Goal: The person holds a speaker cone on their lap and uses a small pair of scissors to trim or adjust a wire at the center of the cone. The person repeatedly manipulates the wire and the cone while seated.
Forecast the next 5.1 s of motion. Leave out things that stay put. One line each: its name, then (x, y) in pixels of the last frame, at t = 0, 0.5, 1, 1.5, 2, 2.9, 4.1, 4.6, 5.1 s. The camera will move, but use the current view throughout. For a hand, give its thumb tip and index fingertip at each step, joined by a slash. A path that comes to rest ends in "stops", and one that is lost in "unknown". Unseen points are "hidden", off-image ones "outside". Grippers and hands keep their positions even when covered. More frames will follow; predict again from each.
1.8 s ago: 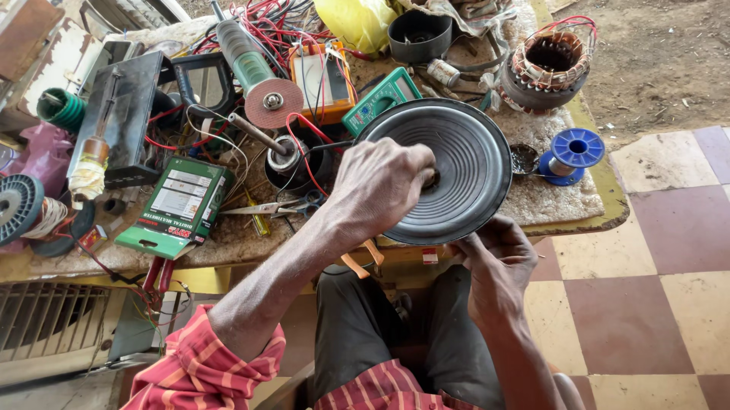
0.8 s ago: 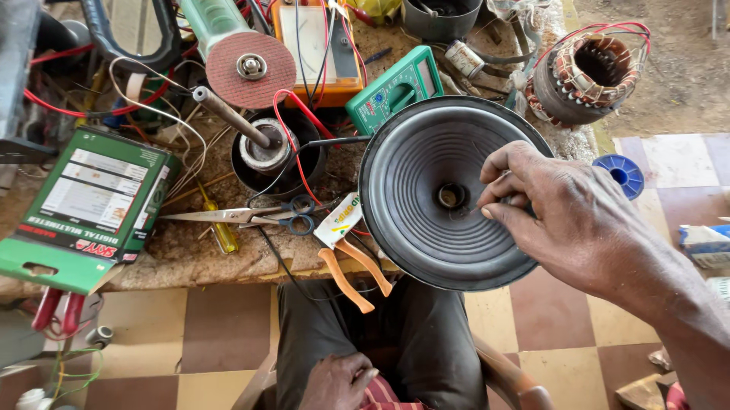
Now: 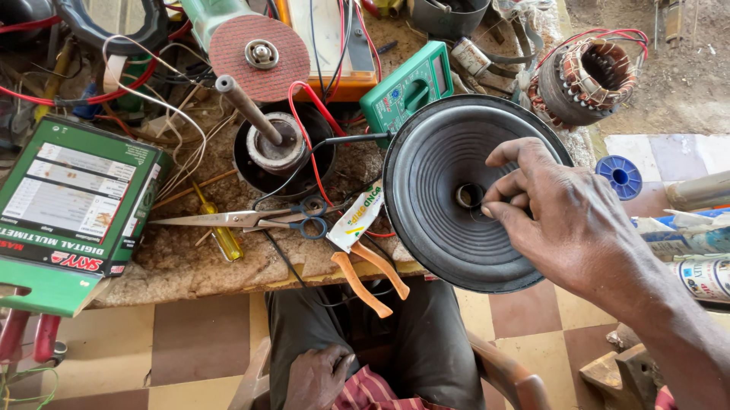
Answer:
black round speaker: (472, 195) (472, 195) (472, 195) (472, 195) (472, 195) (526, 186) outside outside outside
left hand: (356, 352)/(350, 352) (351, 350)/(344, 350) (350, 351)/(346, 351) (242, 368)/(209, 338) outside/(290, 404) (580, 244)/(577, 272) outside outside outside
right hand: (488, 205)/(500, 159) (479, 209)/(511, 162) (497, 185)/(517, 159) (632, 273)/(673, 253) (664, 324)/(669, 284) outside outside stops

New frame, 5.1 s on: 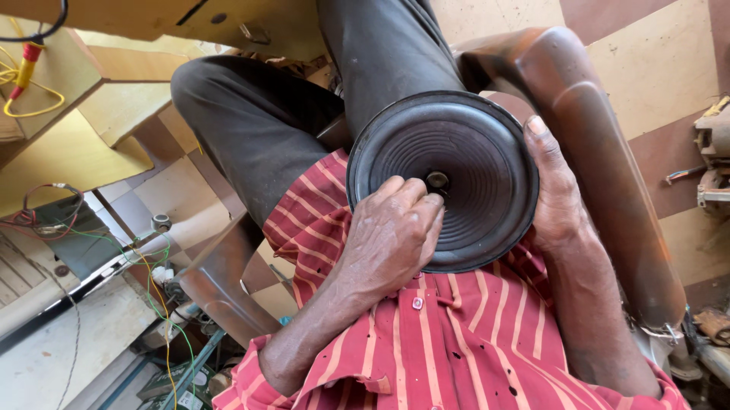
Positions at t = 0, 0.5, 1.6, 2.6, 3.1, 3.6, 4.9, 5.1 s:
black round speaker: (441, 181) (437, 183) (440, 177) (416, 168) (439, 151) (436, 157) (393, 191) (393, 191)
blue-handled scissors: outside outside outside outside outside outside (306, 196) (348, 214)
left hand: (442, 215)/(436, 207) (441, 215)/(430, 214) (411, 230)/(418, 215) (317, 185)/(312, 175) (104, 154)/(91, 146) outside (272, 238)/(276, 216) (315, 247)/(311, 211)
right hand: (538, 121)/(487, 108) (537, 126)/(482, 120) (523, 128)/(483, 133) (406, 225)/(435, 151) (418, 173)/(419, 158) (425, 182)/(422, 168) (378, 213)/(378, 169) (341, 199)/(326, 164)

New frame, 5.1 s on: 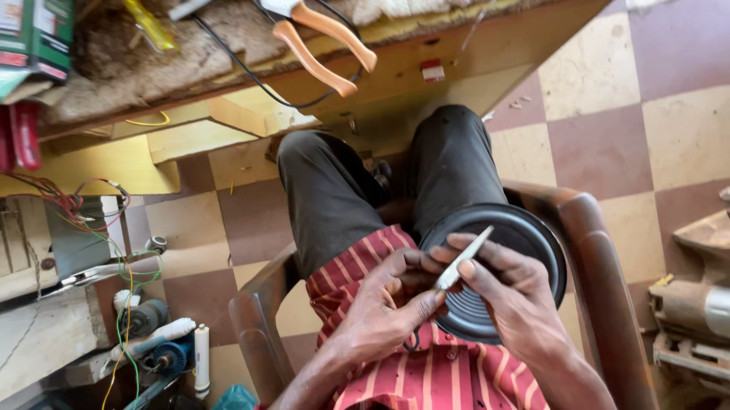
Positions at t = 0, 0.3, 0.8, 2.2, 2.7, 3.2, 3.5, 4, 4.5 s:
blue-handled scissors: (449, 277) (447, 265) (447, 262) (447, 239) (397, 229) (398, 256) (434, 272) (448, 286) (448, 280)
left hand: (440, 292)/(437, 266) (445, 291)/(432, 272) (440, 284)/(432, 259) (441, 287)/(420, 304) (414, 235)/(425, 213) (412, 257)/(407, 255) (445, 269)/(439, 254) (457, 290)/(449, 278) (451, 287)/(445, 267)
right hand: (471, 263)/(456, 237) (477, 246)/(473, 231) (473, 243)/(478, 232) (481, 227)/(506, 231) (437, 261)/(426, 247) (522, 272)/(523, 256) (478, 326)/(514, 280) (499, 296)/(498, 284) (493, 290)/(501, 283)

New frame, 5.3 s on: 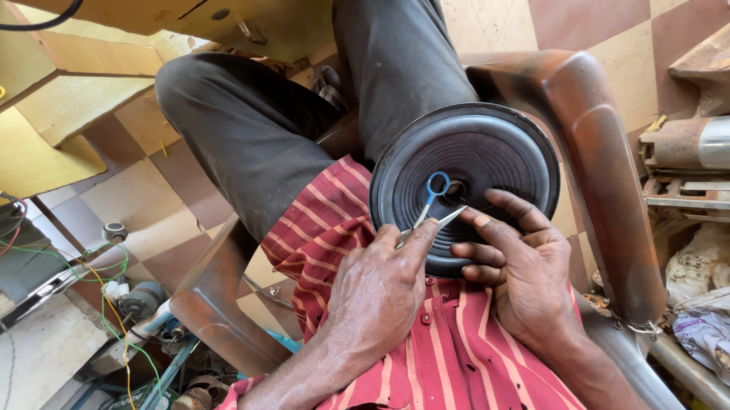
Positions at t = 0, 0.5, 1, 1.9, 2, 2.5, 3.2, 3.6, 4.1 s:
blue-handled scissors: (415, 229) (413, 232) (419, 237) (430, 248) (421, 241) (433, 247) (437, 246) (446, 258) (427, 238)
left hand: (420, 266)/(430, 217) (417, 269)/(429, 223) (419, 273)/(433, 228) (431, 284)/(447, 238) (426, 281)/(441, 228) (433, 285)/(452, 234) (436, 283)/(453, 236) (449, 281)/(469, 235) (436, 273)/(449, 224)
right hand: (490, 219)/(491, 199) (492, 221)/(485, 207) (497, 233)/(491, 209) (508, 251)/(499, 217) (507, 249)/(500, 216) (506, 249)/(501, 214) stops

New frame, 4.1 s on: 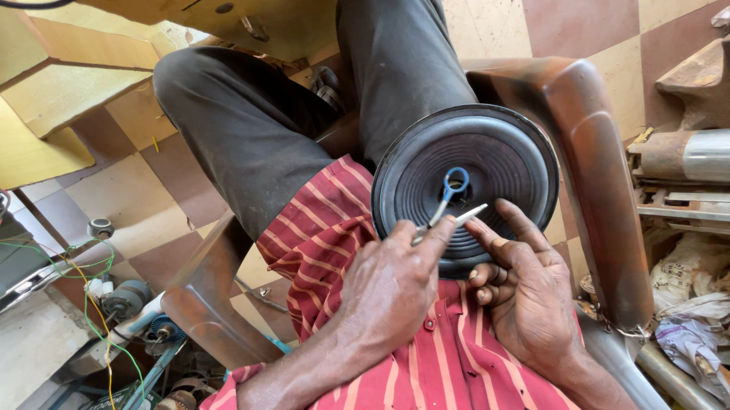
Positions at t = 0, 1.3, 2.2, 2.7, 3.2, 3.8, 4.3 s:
blue-handled scissors: (429, 229) (439, 232) (416, 219) (436, 225) (448, 246) (425, 222) (427, 229)
left hand: (437, 264)/(451, 215) (445, 264)/(464, 220) (422, 247)/(439, 205) (436, 260)/(457, 207) (449, 281)/(470, 238) (431, 252)/(445, 208) (428, 270)/(444, 220)
right hand: (508, 242)/(504, 207) (510, 244)/(508, 205) (544, 249)/(513, 225) (556, 219)/(488, 213) (581, 249)/(502, 236) (564, 225)/(496, 216) (557, 219)/(488, 216)

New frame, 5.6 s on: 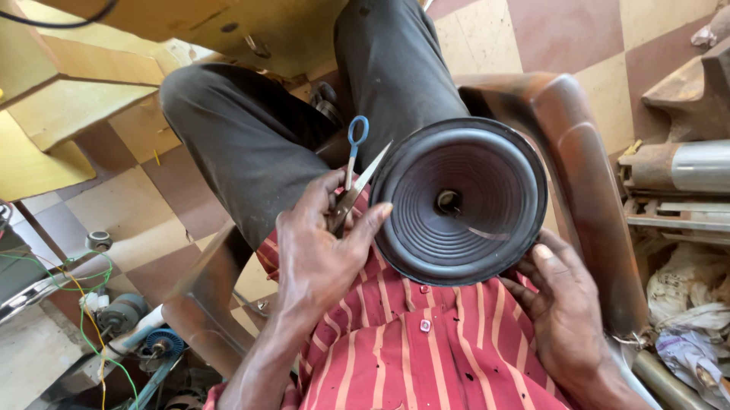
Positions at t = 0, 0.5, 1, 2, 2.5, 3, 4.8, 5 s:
black round speaker: (455, 202) (467, 199) (463, 195) (452, 181) (443, 178) stops
blue-handled scissors: (348, 198) (386, 240) (426, 283) (352, 180) (420, 209) (434, 199) (439, 190) (448, 215)
left hand: (385, 206)/(355, 172) (421, 253)/(387, 244) (455, 296)/(428, 269) (344, 187)/(356, 180) (428, 209)/(418, 201) (435, 214)/(445, 177) (419, 207)/(451, 173) (437, 245)/(469, 214)
right hand: (547, 253)/(525, 230) (602, 145)/(539, 125) (457, 130)/(416, 126) (441, 178)/(450, 151) (476, 196)/(477, 182) (473, 200)/(470, 193) (481, 174)/(474, 165) (508, 217)/(499, 206)

